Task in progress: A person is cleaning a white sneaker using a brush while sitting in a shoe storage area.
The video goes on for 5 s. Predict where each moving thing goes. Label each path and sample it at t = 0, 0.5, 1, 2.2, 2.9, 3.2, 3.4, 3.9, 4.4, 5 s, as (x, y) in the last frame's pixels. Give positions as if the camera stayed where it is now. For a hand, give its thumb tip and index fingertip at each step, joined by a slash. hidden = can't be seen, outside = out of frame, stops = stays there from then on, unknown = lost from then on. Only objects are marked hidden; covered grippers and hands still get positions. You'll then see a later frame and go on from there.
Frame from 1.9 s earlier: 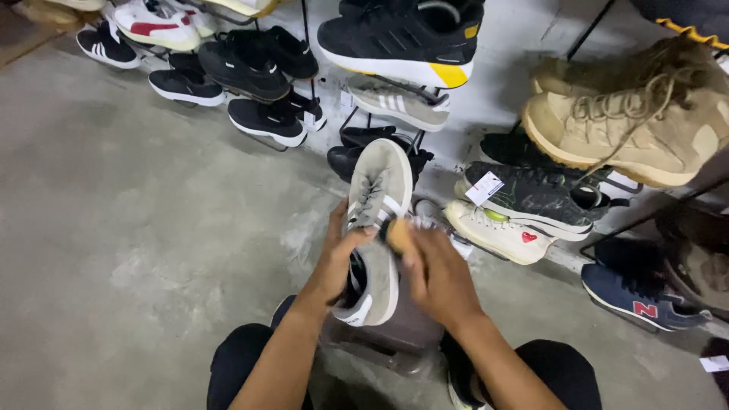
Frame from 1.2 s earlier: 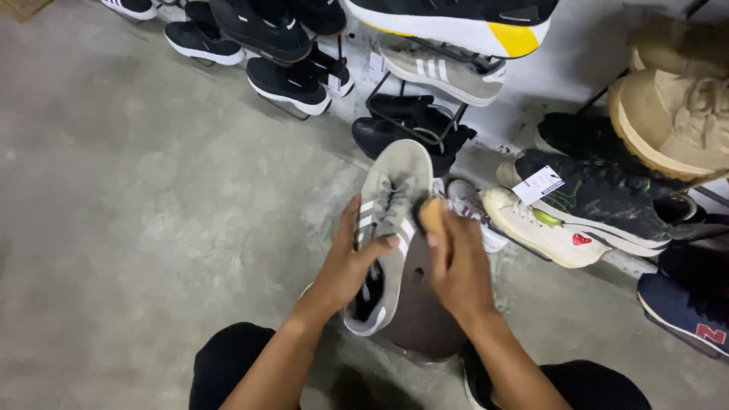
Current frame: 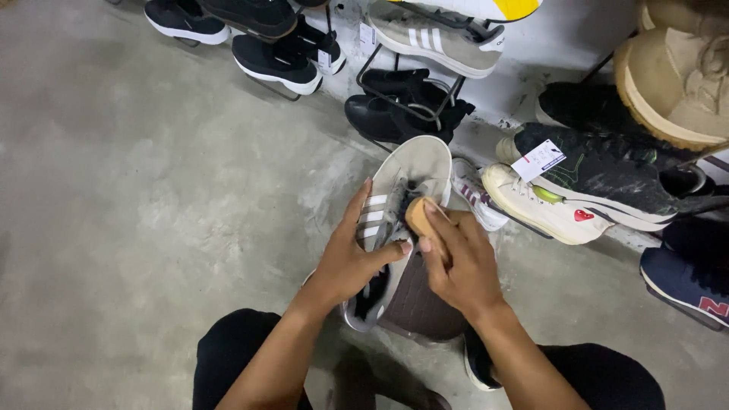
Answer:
grey sneaker with white stripes: (392, 228) (401, 232) (404, 230) (384, 227) (354, 217) (346, 213) (343, 218) (338, 217) (333, 217) (328, 218)
wooden shoe brush: (423, 222) (453, 197) (437, 217) (415, 239) (406, 274) (391, 278) (408, 235) (379, 271) (388, 263) (403, 250)
left hand: (413, 246)/(368, 176) (421, 251)/(374, 180) (427, 244)/(380, 180) (389, 211)/(347, 203) (380, 201)/(317, 210) (370, 200)/(311, 212) (360, 203)/(308, 222) (362, 205)/(304, 225) (363, 200)/(299, 222) (356, 200)/(290, 221)
right hand: (427, 239)/(428, 204) (459, 221)/(468, 187) (439, 237)/(443, 200) (418, 258)/(420, 223) (408, 290)/(412, 253) (392, 294)/(392, 257) (410, 246)/(415, 215) (380, 294)/(384, 259) (386, 282)/(393, 248) (403, 265)/(406, 229)

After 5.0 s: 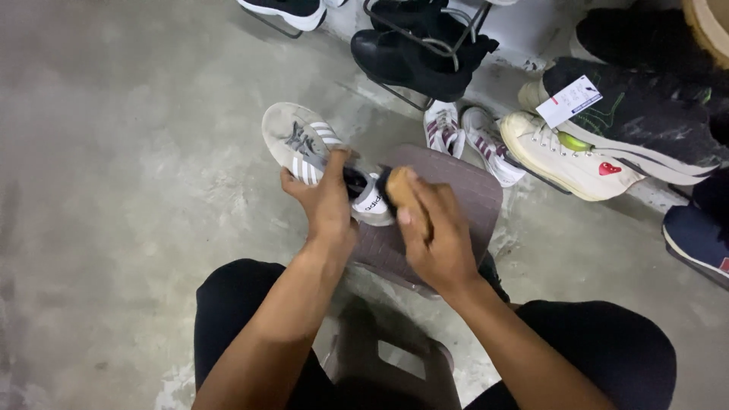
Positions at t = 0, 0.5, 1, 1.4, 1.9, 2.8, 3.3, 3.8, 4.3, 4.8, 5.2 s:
grey sneaker with white stripes: (323, 159) (327, 161) (329, 161) (327, 161) (330, 160) (363, 162) (350, 181) (359, 190) (380, 193) (398, 172) (393, 170)
wooden shoe brush: (406, 196) (408, 183) (402, 182) (399, 192) (402, 183) (399, 216) (383, 220) (395, 186) (407, 193) (451, 142) (461, 138)
left hand: (354, 137)/(284, 164) (359, 144)/(281, 169) (358, 143)/(281, 166) (356, 141)/(284, 161) (353, 139)/(285, 162) (380, 142)/(324, 139) (336, 160)/(315, 142) (346, 163)/(331, 133) (391, 206)/(359, 139) (401, 190)/(363, 119) (397, 182)/(358, 114)
right hand: (405, 212)/(409, 172) (407, 190)/(412, 155) (407, 197)/(406, 159) (406, 206)/(403, 168) (409, 193)/(409, 156) (410, 233)/(414, 194) (394, 239)/(395, 196) (406, 205)/(409, 160) (417, 205)/(418, 165) (459, 157)/(463, 121) (464, 151)/(475, 114)

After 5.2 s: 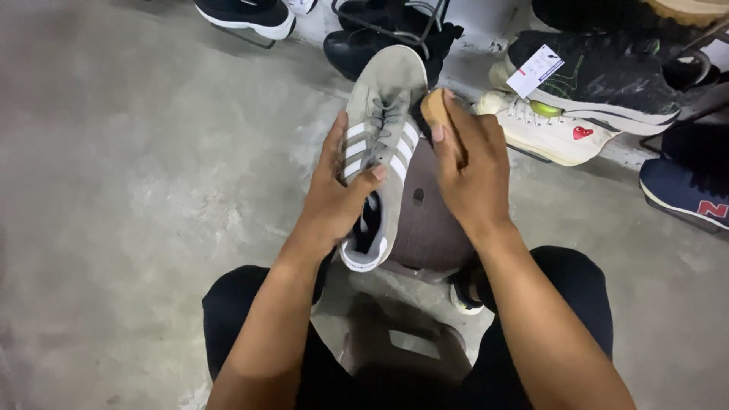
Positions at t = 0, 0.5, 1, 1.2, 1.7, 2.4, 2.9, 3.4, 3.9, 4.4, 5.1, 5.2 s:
grey sneaker with white stripes: (380, 156) (372, 152) (317, 280) (317, 296) (327, 273) (332, 274) (324, 277) (320, 278) (328, 285) stops
wooden shoe brush: (439, 117) (400, 143) (350, 279) (345, 288) (349, 293) (354, 289) (353, 302) (346, 294) (362, 263) (354, 272) (358, 256) (349, 283)
left hand: (386, 164)/(340, 109) (371, 149)/(337, 105) (312, 297)/(277, 230) (319, 316)/(275, 247) (325, 291)/(290, 233) (328, 283)/(298, 233) (309, 289)/(299, 237) (308, 292)/(304, 241) (323, 300)/(306, 242) (322, 299)/(285, 231) stops
right hand: (443, 129)/(449, 94) (406, 161)/(409, 120) (348, 298)/(342, 249) (356, 303)/(347, 263) (353, 312)/(342, 266) (371, 303)/(350, 259) (355, 326)/(346, 270) (348, 314)/(341, 268) (381, 282)/(365, 238) (373, 301)/(358, 247) (383, 286)/(364, 240) (372, 306)/(349, 258)

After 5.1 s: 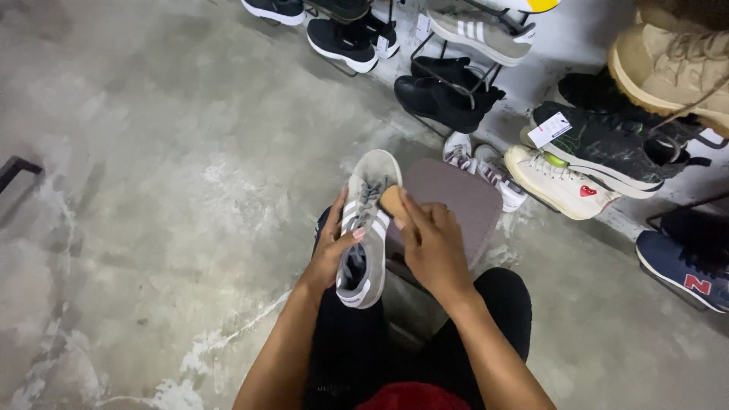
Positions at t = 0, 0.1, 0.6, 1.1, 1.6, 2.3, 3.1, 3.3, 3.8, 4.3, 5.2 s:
grey sneaker with white stripes: (367, 227) (364, 227) (364, 227) (366, 227) (362, 223) (356, 222) (356, 223) (350, 221) (350, 209) (374, 194) (391, 196)
wooden shoe brush: (394, 205) (385, 218) (380, 225) (383, 212) (383, 223) (385, 229) (388, 226) (381, 248) (375, 264) (388, 258) (417, 254)
left hand: (362, 228)/(345, 186) (362, 227)/(343, 186) (365, 228)/(347, 185) (362, 226)/(345, 185) (356, 223)/(342, 183) (352, 233)/(360, 200) (358, 241)/(339, 191) (353, 249)/(331, 195) (347, 214)/(325, 189) (361, 194)/(375, 193) (386, 199)/(386, 191)
right hand: (405, 229)/(400, 195) (395, 239)/(390, 201) (389, 244)/(381, 208) (398, 233)/(391, 196) (386, 246)/(391, 209) (382, 245)/(390, 213) (384, 244)/(396, 212) (383, 265)/(383, 230) (364, 282)/(377, 250) (379, 272)/(397, 238) (412, 272)/(428, 243)

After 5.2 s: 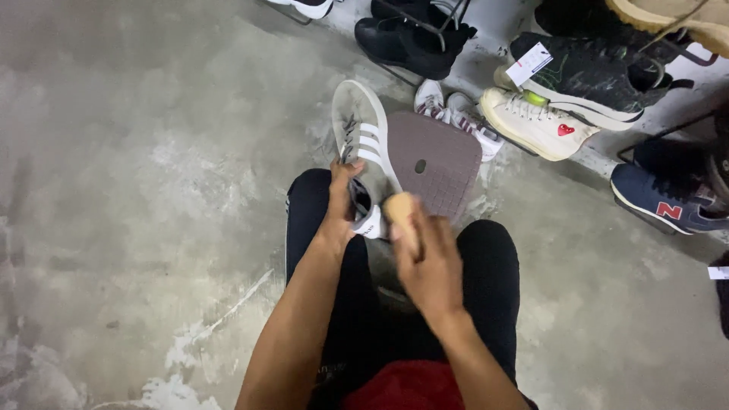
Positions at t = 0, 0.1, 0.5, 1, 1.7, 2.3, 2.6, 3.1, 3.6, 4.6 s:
grey sneaker with white stripes: (366, 156) (366, 158) (373, 164) (391, 183) (390, 195) (389, 196) (406, 192) (399, 185) (401, 179) (417, 166)
wooden shoe brush: (402, 218) (412, 213) (422, 211) (416, 218) (437, 194) (416, 186) (455, 136) (433, 149) (442, 130) (422, 118)
left hand: (361, 160)/(360, 151) (362, 158)/(354, 148) (361, 163)/(371, 161) (381, 173)/(390, 177) (367, 187)/(373, 189) (381, 189)/(389, 193) (404, 203)/(396, 167) (407, 198)/(384, 160) (408, 194)/(382, 156) (433, 145)/(391, 120)
right hand: (399, 237)/(414, 204) (406, 223)/(424, 193) (414, 221)/(433, 192) (421, 237)/(427, 200) (435, 213)/(452, 180) (413, 207)/(428, 169) (454, 154)/(469, 123) (433, 179)/(432, 139) (442, 145)/(437, 108) (422, 120)/(421, 114)

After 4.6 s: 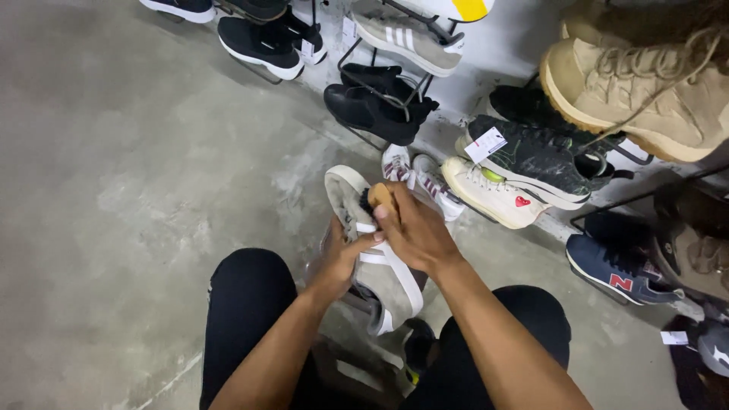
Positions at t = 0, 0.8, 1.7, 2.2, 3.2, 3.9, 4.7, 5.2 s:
grey sneaker with white stripes: (374, 251) (365, 265) (372, 272) (351, 304) (366, 248) (371, 250) (377, 244) (386, 240)
wooden shoe brush: (380, 200) (387, 212) (391, 230) (393, 207) (416, 181) (420, 186) (423, 194) (425, 191)
left hand: (389, 233)/(350, 197) (383, 264)/(354, 222) (406, 273)/(355, 226) (382, 297)/(337, 243) (390, 255)/(364, 208) (396, 257)/(367, 197) (400, 256)/(367, 199) (410, 262)/(365, 183)
right hand: (379, 205)/(380, 194) (379, 219)/(392, 202) (377, 240)/(391, 219) (396, 212)/(393, 210) (413, 182)/(413, 177) (425, 181)/(420, 184) (420, 197)/(419, 192) (426, 192)/(428, 191)

